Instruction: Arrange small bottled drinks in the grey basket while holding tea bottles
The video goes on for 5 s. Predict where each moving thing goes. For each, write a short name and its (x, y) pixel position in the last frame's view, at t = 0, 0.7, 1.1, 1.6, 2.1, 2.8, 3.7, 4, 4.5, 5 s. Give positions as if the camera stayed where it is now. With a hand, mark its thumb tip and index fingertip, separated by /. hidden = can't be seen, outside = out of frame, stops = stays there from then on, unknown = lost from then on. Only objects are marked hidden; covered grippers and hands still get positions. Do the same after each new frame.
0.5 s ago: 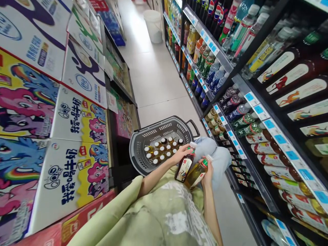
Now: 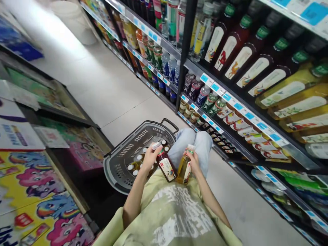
dark tea bottle with white cap: (166, 165) (138, 151) (147, 143) (158, 144) (160, 143) (157, 142) stops
yellow tea bottle with white cap: (185, 167) (186, 169) (186, 168) (186, 165) (186, 161) (185, 166) (174, 165) (165, 167) (143, 139) (148, 136)
left hand: (162, 146)/(159, 149) (138, 146)/(135, 148) (146, 140)/(143, 138) (158, 144)/(156, 142) (161, 142)/(160, 142) (170, 146)/(172, 144) (175, 154)/(174, 155) (156, 153)/(155, 154) (145, 134)/(143, 135) (150, 133)/(148, 132)
right hand: (186, 151)/(186, 150) (188, 153)/(187, 151) (187, 152)/(187, 151) (187, 151)/(187, 152) (185, 150)/(185, 151) (182, 153)/(185, 151) (169, 170)/(173, 159) (168, 177)/(170, 164) (173, 167)/(171, 165) (175, 160)/(174, 162)

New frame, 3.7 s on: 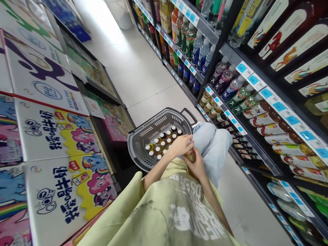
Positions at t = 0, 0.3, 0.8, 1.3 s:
yellow tea bottle with white cap: (190, 154) (182, 153) (164, 123) (167, 122)
left hand: (193, 143)/(192, 144) (175, 137)/(174, 139) (167, 118)/(164, 119) (170, 119)/(168, 118)
right hand: (184, 157)/(189, 148) (183, 163)/(186, 152) (189, 155)/(187, 153) (192, 149)/(190, 151)

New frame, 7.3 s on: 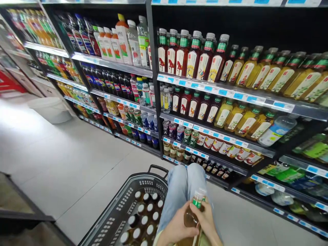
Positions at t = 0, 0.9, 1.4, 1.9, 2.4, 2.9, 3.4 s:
yellow tea bottle with white cap: (192, 220) (182, 217) (182, 216) (182, 216) (182, 215) (182, 216) (178, 222)
yellow tea bottle with white cap: (204, 236) (198, 221) stops
left hand: (200, 236)/(199, 204) (183, 202)/(186, 203) (183, 203)/(186, 201) (184, 206)/(187, 200) (183, 205)/(186, 199) (180, 199)/(186, 201) (180, 203)/(181, 199)
right hand: (190, 204)/(189, 206) (199, 203)/(197, 198) (200, 202)/(197, 197) unknown

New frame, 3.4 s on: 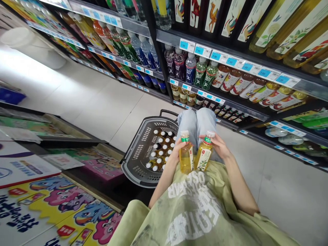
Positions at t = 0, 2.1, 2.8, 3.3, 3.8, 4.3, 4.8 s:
yellow tea bottle with white cap: (204, 154) (199, 151) stops
left hand: (188, 143)/(188, 139) (184, 137)/(182, 138) (184, 136)/(181, 138) (184, 137)/(181, 137) (184, 137)/(181, 137) (186, 137)/(181, 137) (187, 137)/(182, 137)
right hand: (209, 139)/(206, 135) (194, 133)/(191, 132) (191, 133)/(190, 131) (191, 133)/(190, 132) (189, 136)/(190, 133) stops

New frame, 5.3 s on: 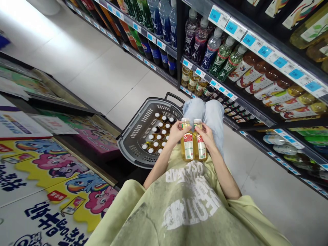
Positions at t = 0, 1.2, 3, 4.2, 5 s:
yellow tea bottle with white cap: (187, 142) (187, 144) (187, 145) (136, 138) (144, 145)
left hand: (192, 127)/(186, 126) (191, 130)/(188, 127) (195, 130)/(186, 127) (137, 137)/(128, 136) (146, 143)/(141, 143)

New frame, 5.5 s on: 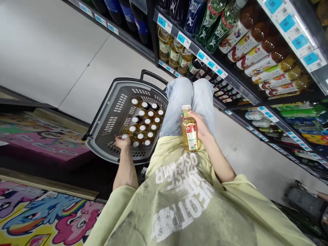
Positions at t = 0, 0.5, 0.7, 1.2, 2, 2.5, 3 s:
yellow tea bottle with white cap: (125, 138) (126, 135) (123, 131) (123, 131) (123, 131) (123, 131) hidden
yellow tea bottle with white cap: (190, 131) (189, 130) (189, 130) (189, 129) (190, 133) (191, 134) (179, 122)
right hand: (187, 112)/(185, 113) (186, 111)/(184, 113) (186, 111)/(183, 113) (186, 111)/(184, 113) (189, 114)/(187, 114) (190, 117)/(187, 117) (191, 119)/(187, 118)

